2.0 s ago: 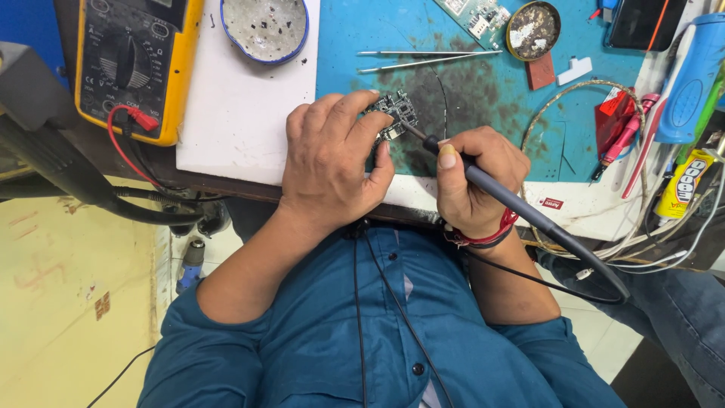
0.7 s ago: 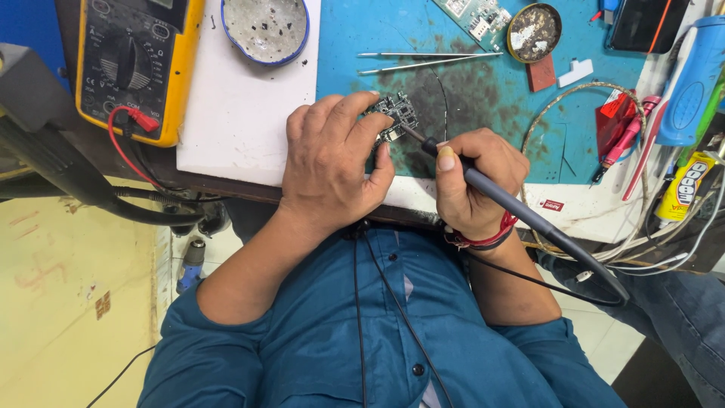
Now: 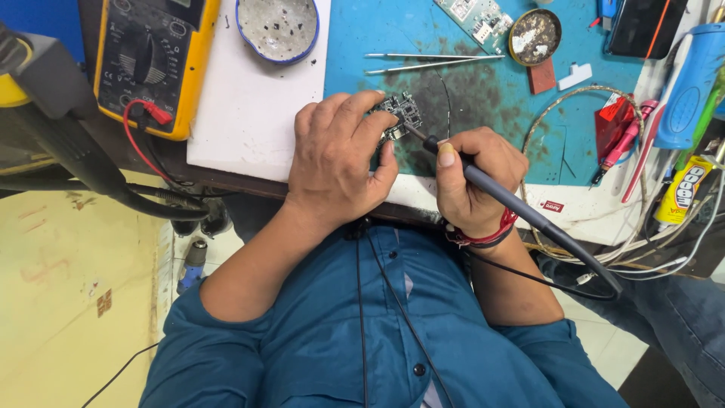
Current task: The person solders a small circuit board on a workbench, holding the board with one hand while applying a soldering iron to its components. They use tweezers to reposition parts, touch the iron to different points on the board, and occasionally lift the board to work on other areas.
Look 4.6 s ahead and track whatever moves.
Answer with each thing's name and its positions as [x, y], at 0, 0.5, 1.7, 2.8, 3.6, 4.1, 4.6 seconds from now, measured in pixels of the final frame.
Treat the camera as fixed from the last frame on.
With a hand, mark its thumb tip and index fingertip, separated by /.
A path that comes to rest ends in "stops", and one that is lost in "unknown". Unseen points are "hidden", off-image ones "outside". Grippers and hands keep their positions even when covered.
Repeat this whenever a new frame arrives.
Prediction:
grey-handled soldering iron: [498, 192] [496, 199] [496, 202] [494, 205] stops
left hand: [390, 146]/[391, 116] [389, 153]/[388, 123] [389, 156]/[388, 127] [388, 159]/[387, 130] [389, 158]/[388, 129] [388, 157]/[387, 128] [387, 157]/[383, 117]
right hand: [443, 139]/[451, 145] [441, 151]/[450, 159] [440, 153]/[450, 161] [439, 157]/[446, 163] stops

